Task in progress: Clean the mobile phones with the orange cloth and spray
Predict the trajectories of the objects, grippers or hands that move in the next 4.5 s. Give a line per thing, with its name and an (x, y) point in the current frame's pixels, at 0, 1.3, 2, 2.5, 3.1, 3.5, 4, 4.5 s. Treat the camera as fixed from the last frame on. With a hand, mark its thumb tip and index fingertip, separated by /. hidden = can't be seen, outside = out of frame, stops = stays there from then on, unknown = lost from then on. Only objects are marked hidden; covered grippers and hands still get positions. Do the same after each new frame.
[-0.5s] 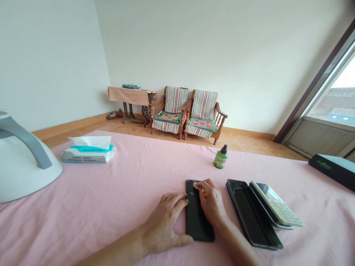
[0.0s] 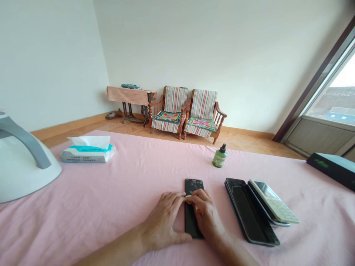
dark smartphone: (192, 208) (187, 197) stops
orange cloth: (190, 199) (198, 220) (215, 189) (208, 198) (214, 193) (213, 196) (212, 195) (217, 193)
left hand: (193, 246)/(191, 201) (182, 220)/(188, 215) (176, 209)/(182, 207) (177, 208)/(184, 205) (177, 209)/(183, 207) (178, 209)/(183, 206) (177, 207)/(184, 205) (176, 205)/(181, 204)
right hand: (196, 203)/(186, 205) (188, 202)/(186, 206) (213, 188)/(206, 183) (208, 193)/(201, 189) (209, 191)/(203, 188) (209, 191)/(201, 189) (209, 190)/(202, 189) (212, 188)/(207, 185)

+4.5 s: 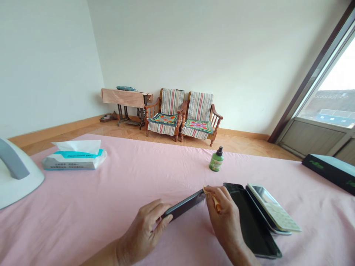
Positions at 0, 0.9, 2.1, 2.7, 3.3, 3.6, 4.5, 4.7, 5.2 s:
dark smartphone: (184, 205) (183, 206) (184, 206) (181, 206) (185, 203) (187, 201) (182, 196) (179, 195) (178, 199)
orange cloth: (214, 201) (198, 213) (214, 200) (194, 218) (177, 211) (176, 210) (219, 201) (219, 207) (207, 207)
left hand: (169, 217)/(176, 215) (171, 217)/(177, 212) (170, 217)/(170, 223) (172, 218)/(173, 220) (174, 218)/(175, 221) (172, 217)/(173, 220) (165, 203)/(168, 203) (164, 203)/(170, 198) (167, 206)/(169, 201)
right hand: (209, 196)/(203, 193) (197, 204)/(189, 201) (208, 193)/(202, 190) (192, 210)/(183, 204) (184, 220)/(170, 210) (186, 217)/(174, 208) (213, 194)/(209, 189) (214, 200)/(209, 191) (204, 202)/(198, 199)

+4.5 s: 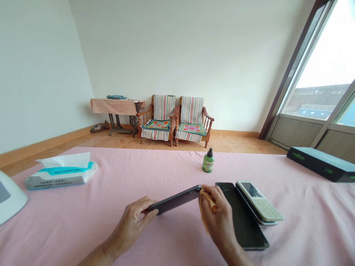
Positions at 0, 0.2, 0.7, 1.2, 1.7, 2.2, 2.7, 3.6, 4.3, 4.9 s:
dark smartphone: (174, 201) (172, 200) (170, 205) (157, 211) (168, 209) (168, 209) (168, 211) (167, 210) (165, 212) (160, 221)
orange cloth: (209, 201) (208, 207) (199, 209) (190, 216) (201, 212) (196, 214) (193, 221) (194, 232) (194, 218) (184, 245)
left hand: (158, 210)/(161, 209) (157, 210)/(163, 205) (159, 212)/(162, 207) (164, 216)/(171, 210) (161, 221)/(167, 211) (161, 221)/(168, 212) (161, 221)/(168, 213) (162, 221)/(168, 212) (156, 220)/(163, 213) (158, 199)/(162, 197)
right hand: (203, 195)/(200, 190) (204, 201)/(199, 192) (196, 204)/(190, 202) (188, 212)/(181, 210) (195, 206)/(193, 203) (190, 212)/(186, 208) (188, 214)/(184, 212) (188, 224)/(180, 217) (192, 208)/(188, 201) (171, 219)/(170, 223)

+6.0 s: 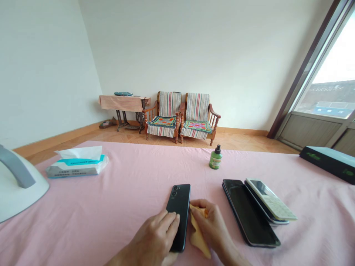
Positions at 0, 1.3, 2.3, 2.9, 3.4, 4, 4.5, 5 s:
dark smartphone: (178, 214) (184, 215) (184, 214) (185, 209) (183, 210) (185, 201) (185, 199) (184, 204)
orange cloth: (199, 233) (196, 217) (202, 204) (193, 222) (197, 210) (192, 220) (178, 222) (197, 226)
left hand: (172, 247)/(183, 220) (170, 239)/(187, 221) (175, 237)/(189, 227) (174, 236)/(188, 221) (174, 234)/(187, 218) (173, 224)/(182, 219) (177, 223)/(180, 224) (168, 220)/(181, 210)
right hand: (191, 204)/(189, 205) (195, 210)/(187, 206) (200, 196)/(193, 192) (191, 217)/(182, 215) (195, 209)/(187, 206) (189, 219)/(182, 213) (184, 230)/(172, 221) (196, 200)/(194, 200)

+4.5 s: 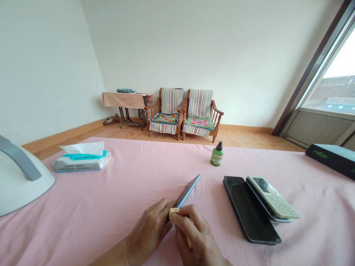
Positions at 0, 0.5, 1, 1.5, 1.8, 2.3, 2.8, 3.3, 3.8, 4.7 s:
dark smartphone: (185, 195) (183, 200) (178, 196) (177, 195) (177, 194) (176, 195) (177, 195) (178, 195) stops
orange cloth: (177, 217) (196, 222) (203, 220) (180, 213) (188, 211) (186, 206) (182, 208) (183, 207) (183, 207) (185, 205)
left hand: (177, 218)/(180, 219) (168, 215)/(180, 205) (167, 208)/(179, 198) (170, 205)/(178, 196) (168, 204)/(176, 196) (169, 206)/(177, 196) (170, 207)/(178, 196) (170, 208)/(177, 200) stops
right hand: (182, 225)/(171, 216) (196, 196)/(193, 196) (200, 214)/(194, 212) (187, 226)/(174, 219) (195, 221)/(185, 214) (192, 222)/(181, 210) (186, 228)/(176, 213) (187, 226)/(178, 212) (186, 225)/(179, 211) (187, 223)/(179, 208)

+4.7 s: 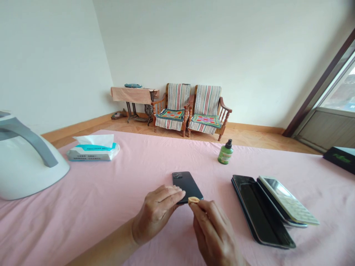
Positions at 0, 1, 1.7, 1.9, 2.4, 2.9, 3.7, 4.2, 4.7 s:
dark smartphone: (187, 187) (186, 187) (185, 186) (182, 181) (184, 184) (186, 186) (188, 188) stops
orange cloth: (194, 200) (190, 199) (188, 206) (194, 200) (199, 194) (186, 198) (184, 202) (193, 201) (208, 220)
left hand: (179, 201)/(187, 195) (180, 201)/(186, 195) (177, 196)/(182, 190) (173, 190)/(178, 184) (176, 194)/(181, 187) (179, 199)/(185, 193) (182, 202)/(187, 197) (183, 203)/(187, 198) (180, 206)/(185, 200)
right hand: (196, 218)/(188, 202) (197, 216)/(187, 202) (195, 220)/(183, 210) (200, 217)/(190, 204) (204, 211)/(197, 196) (193, 219)/(184, 203) (192, 221)/(181, 208) (197, 216)/(187, 206) (207, 212)/(198, 213)

